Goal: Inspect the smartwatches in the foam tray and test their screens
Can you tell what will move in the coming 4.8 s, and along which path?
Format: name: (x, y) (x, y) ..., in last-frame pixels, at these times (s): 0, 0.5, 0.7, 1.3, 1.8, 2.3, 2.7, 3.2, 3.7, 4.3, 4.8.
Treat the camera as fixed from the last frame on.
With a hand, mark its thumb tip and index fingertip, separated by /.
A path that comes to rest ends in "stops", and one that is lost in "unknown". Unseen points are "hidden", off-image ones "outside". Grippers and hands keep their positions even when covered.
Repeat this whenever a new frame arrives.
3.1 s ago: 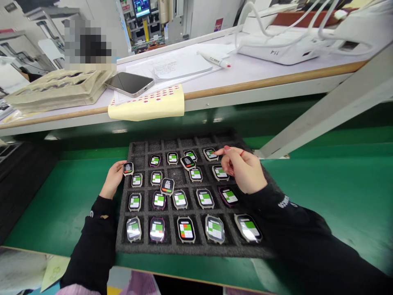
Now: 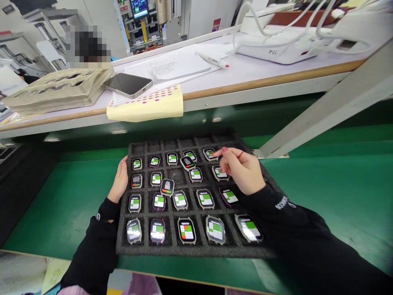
left hand: (122, 159)/(129, 156) (138, 181)/(127, 158) (137, 181)/(128, 158) (136, 182)/(127, 158) (135, 178)/(126, 158) (132, 169)/(126, 157) (125, 163)/(130, 159) stops
right hand: (222, 147)/(213, 157) (220, 148)/(213, 159) (218, 148)/(213, 159) (218, 147)/(213, 159) (219, 147)/(213, 158) (218, 147)/(213, 158) (219, 148)/(214, 159) (211, 159)/(205, 167) (179, 216)/(166, 186) (170, 197)/(163, 177) (168, 192)/(161, 181)

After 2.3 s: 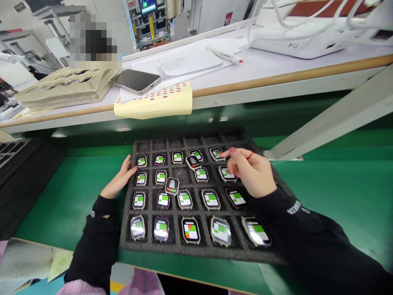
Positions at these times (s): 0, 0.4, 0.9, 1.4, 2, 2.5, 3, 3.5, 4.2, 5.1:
smartwatch with silver case: (172, 185) (172, 185) (172, 185) (172, 185) (170, 187) (174, 186) (180, 175) stops
smartwatch with silver case: (193, 162) (193, 162) (193, 162) (193, 162) (193, 162) (193, 162) (193, 162) (191, 163) (191, 163) (224, 143)
left hand: (137, 166)/(131, 154) (130, 160)/(134, 156) stops
right hand: (228, 146)/(220, 158) (228, 147)/(222, 159) (219, 159)/(212, 167) (184, 215)/(172, 184) (175, 195)/(168, 175) (173, 190)/(166, 179) (181, 180)/(172, 167) (194, 168)/(187, 151) (199, 168)/(194, 147) (217, 152)/(217, 137)

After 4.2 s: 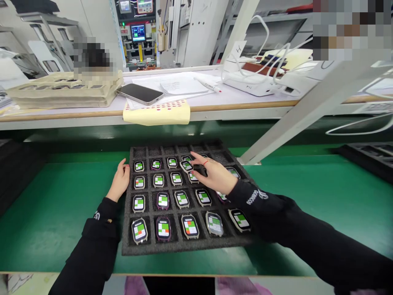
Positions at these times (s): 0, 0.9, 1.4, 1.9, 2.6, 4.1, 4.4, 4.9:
smartwatch with silver case: (186, 166) (210, 151) (222, 155) (219, 157) stops
white pen with red tip: (207, 84) (207, 84) (207, 84) (207, 84) (207, 84) (207, 84) (207, 84) (203, 68)
left hand: (127, 165)/(126, 159) (127, 164)/(126, 159) (126, 164)/(125, 158) (124, 163)/(123, 157) (123, 168)/(122, 160) (122, 167)/(125, 165) (121, 169)/(125, 167) (121, 171)/(125, 169)
right hand: (193, 170)/(188, 152) (204, 158)/(204, 146) (221, 151)/(222, 148) (224, 153)/(225, 152) (236, 163)/(240, 160) (235, 169)/(238, 170) (243, 141)/(254, 156) (188, 78)/(192, 72)

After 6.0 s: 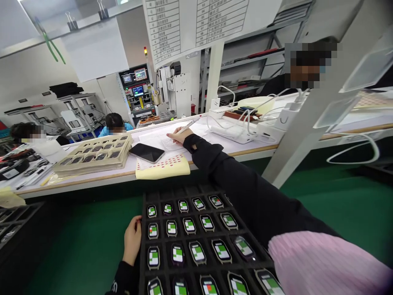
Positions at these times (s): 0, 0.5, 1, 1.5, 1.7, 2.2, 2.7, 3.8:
white pen with red tip: (187, 126) (185, 123) (186, 121) (187, 122) (186, 122) (187, 122) (190, 122) (205, 135)
right hand: (167, 131)/(171, 138) (171, 137)/(175, 139) (175, 137)/(177, 138) (175, 138)/(176, 138) (176, 137)/(176, 138) (176, 137)/(176, 138) (174, 131)/(178, 133) (199, 135)/(200, 134)

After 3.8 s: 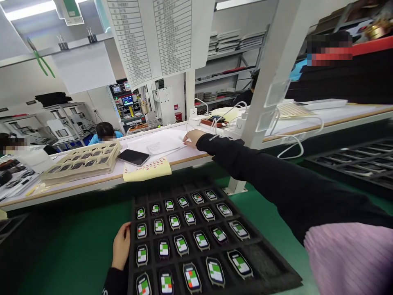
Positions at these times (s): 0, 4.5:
left hand: (130, 226)/(132, 224) (133, 237)/(137, 222)

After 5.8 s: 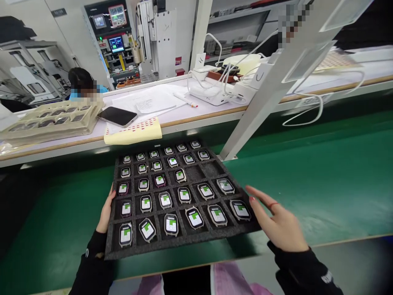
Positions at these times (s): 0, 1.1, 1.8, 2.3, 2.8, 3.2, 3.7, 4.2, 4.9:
left hand: (116, 190)/(118, 182) (116, 191)/(118, 182) (116, 191)/(118, 183) (115, 230)/(115, 207) (120, 235)/(113, 212) (121, 232)/(113, 212) (115, 228)/(113, 211) stops
right hand: (251, 196)/(247, 187) (178, 182)/(171, 172) (147, 190)/(140, 180) (151, 244)/(138, 234) (159, 237)/(143, 235) (181, 234)/(162, 228) (178, 233)/(161, 230) (155, 242)/(140, 236) (157, 246)/(142, 241)

